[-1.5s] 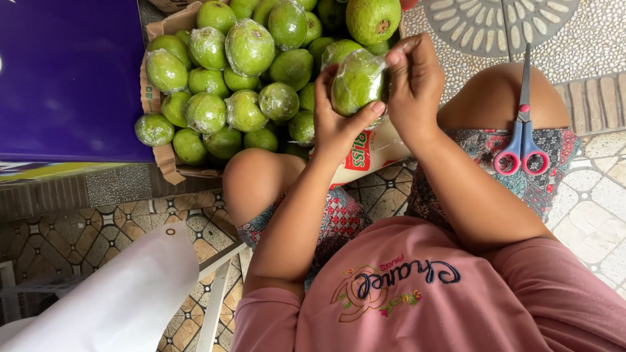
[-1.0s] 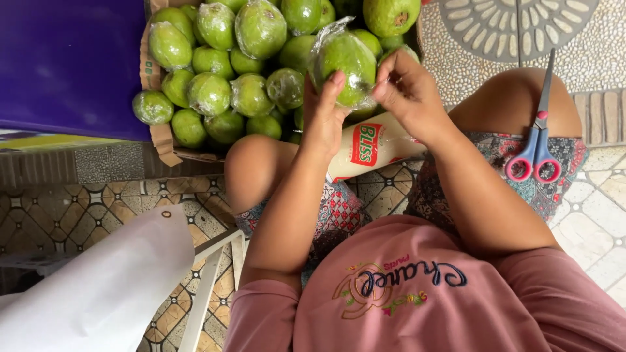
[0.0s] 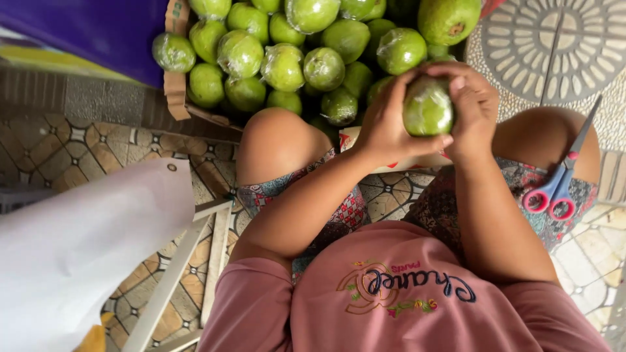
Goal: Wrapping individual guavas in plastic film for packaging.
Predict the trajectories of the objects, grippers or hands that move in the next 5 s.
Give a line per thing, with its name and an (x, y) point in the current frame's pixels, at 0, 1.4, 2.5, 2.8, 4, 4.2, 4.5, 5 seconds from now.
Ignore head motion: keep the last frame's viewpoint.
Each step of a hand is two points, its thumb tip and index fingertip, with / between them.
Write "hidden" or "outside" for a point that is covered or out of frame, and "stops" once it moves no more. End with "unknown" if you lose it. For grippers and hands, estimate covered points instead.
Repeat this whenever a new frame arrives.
green guava: (428, 107) (374, 22) (385, 72) (391, 93) (380, 67) stops
left hand: (448, 140)/(421, 70) (284, 7)/outside (390, 73)/(374, 26) (396, 95)/(380, 50) (383, 53)/(349, 16) outside outside outside
right hand: (452, 84)/(432, 74) (355, 34)/outside outside outside outside outside outside outside

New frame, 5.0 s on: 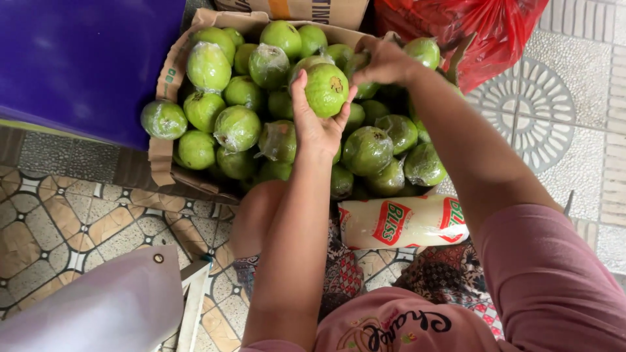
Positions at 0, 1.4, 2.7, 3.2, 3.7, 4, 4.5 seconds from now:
Bliss plastic film roll: (403, 222) (403, 222) (415, 231) (439, 242) (507, 270) (514, 305) (514, 305)
green guava: (325, 89) (277, 87) (530, 223) (510, 228) (443, 222) (442, 248) (428, 235)
large film-wrapped guava: (309, 68) (340, 68) (411, 115) stops
left hand: (299, 75)/(317, 71) (248, 85)/(263, 73) (401, 240)/(402, 217) (406, 230)/(414, 233) (441, 253)/(459, 259) (451, 231)/(440, 236) (445, 218)/(436, 214)
right hand: (355, 82)/(357, 50) (356, 95)/(343, 49) (538, 254)/(532, 182) (493, 247)/(531, 203) (443, 243)/(443, 204) (470, 229)/(424, 214) (443, 231)/(454, 220)

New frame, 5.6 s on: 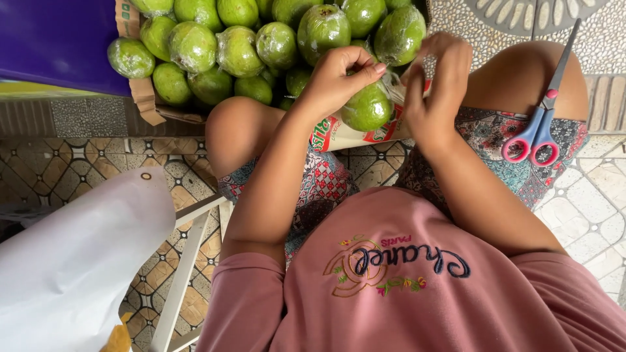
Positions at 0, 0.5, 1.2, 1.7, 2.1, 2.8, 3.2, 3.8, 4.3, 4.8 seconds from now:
scissors with blue and pink handles: (548, 104) (548, 104) (548, 104) (548, 104) (548, 104) (548, 104) (548, 104) (560, 100) (449, 92) (415, 102)
green guava: (367, 106) (359, 112) (367, 106) (379, 98) (368, 91) (379, 102) (376, 92) (376, 85) (388, 76) (397, 59)
left hand: (382, 72)/(376, 76) (375, 60)/(363, 81) (351, 62)/(357, 55) (395, 131)/(382, 63) (372, 86)/(353, 44) (364, 96)/(364, 42) (390, 126)/(384, 57) (389, 115)/(378, 52) (401, 109)/(394, 40) (405, 95)/(402, 18)
right hand: (409, 79)/(403, 69) (356, 132)/(346, 102) (371, 144)/(358, 80) (376, 104)/(381, 53) (379, 129)/(366, 59) (387, 135)/(375, 73) (455, 109)/(459, 83) (590, 137)/(588, 100) (499, 112)/(469, 75) (451, 122)/(419, 92)

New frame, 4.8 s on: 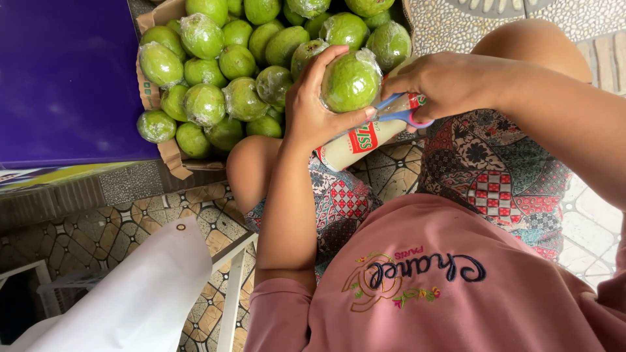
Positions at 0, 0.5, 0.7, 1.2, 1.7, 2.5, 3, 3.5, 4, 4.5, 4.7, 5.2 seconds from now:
scissors with blue and pink handles: (383, 112) (369, 127) (362, 129) (344, 130) (460, 90) (533, 95) stops
green guava: (350, 82) (349, 76) (347, 71) (313, 64) (292, 68) (337, 84) (337, 83) (338, 84) (343, 82) (339, 86) (342, 84) (345, 85)
left hand: (368, 110)/(342, 48) (367, 106)/(338, 42) (368, 102)/(332, 38) (345, 90)/(295, 30) (305, 93)/(269, 38) (354, 122)/(322, 56) (362, 115)/(325, 53) (364, 113)/(325, 53) (368, 114)/(332, 52) (365, 116)/(332, 57) (362, 116)/(338, 58) (349, 112)/(338, 59)
right hand: (424, 123)/(387, 102) (398, 132)/(378, 109) (387, 132)/(387, 113) (383, 144)/(361, 112) (454, 115)/(452, 56) (387, 111)/(394, 98) (367, 91)/(370, 91) (363, 94)/(368, 82) (372, 64)/(381, 68) (352, 92)/(360, 58) (365, 59)/(382, 45) (365, 46)/(379, 41)

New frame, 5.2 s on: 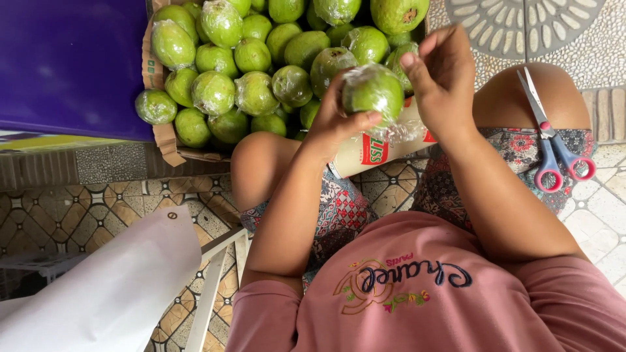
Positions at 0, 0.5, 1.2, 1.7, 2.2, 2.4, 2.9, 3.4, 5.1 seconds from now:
green guava: (373, 94) (343, 79) (346, 76) (344, 74) (357, 83) (364, 86) (403, 66) (309, 60) outside
left hand: (374, 122)/(368, 67) (333, 93)/(334, 67) (319, 70)/(355, 64) (313, 72)/(354, 63) (367, 108)/(338, 55) (396, 116)/(348, 58) (345, 63)/(327, 20) (292, 43)/(310, 32) outside
right hand: (403, 60)/(419, 57) (377, 96)/(382, 102) (352, 111)/(372, 101) (386, 93)/(394, 96) (410, 71)/(411, 72) (417, 66)/(373, 54) (441, 32)/(410, 31) (318, 50)/(308, 23) outside

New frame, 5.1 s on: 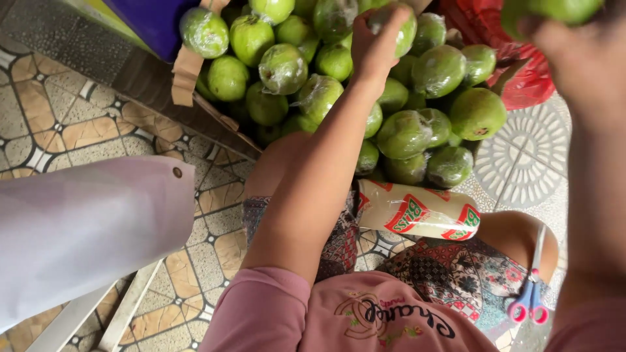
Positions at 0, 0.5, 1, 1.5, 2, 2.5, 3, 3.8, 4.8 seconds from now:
Bliss plastic film roll: (417, 210) (417, 210) (417, 210) (417, 210) (432, 218) (439, 215) (454, 238) (480, 260) (480, 260)
green guava: (394, 29) (425, 70) (432, 61) (448, 44) hidden hidden hidden hidden hidden
large green guava: (550, 12) (611, 135) outside outside outside outside outside (500, 245) (496, 247)
left hand: (402, 17)/(379, 9) (427, 90)/(432, 49) (426, 77)/(436, 38) (458, 69)/(461, 22) (474, 253)/(486, 230) (487, 241)/(488, 238) (497, 254)/(514, 259) (535, 232)/(541, 233) (524, 224)/(519, 221)

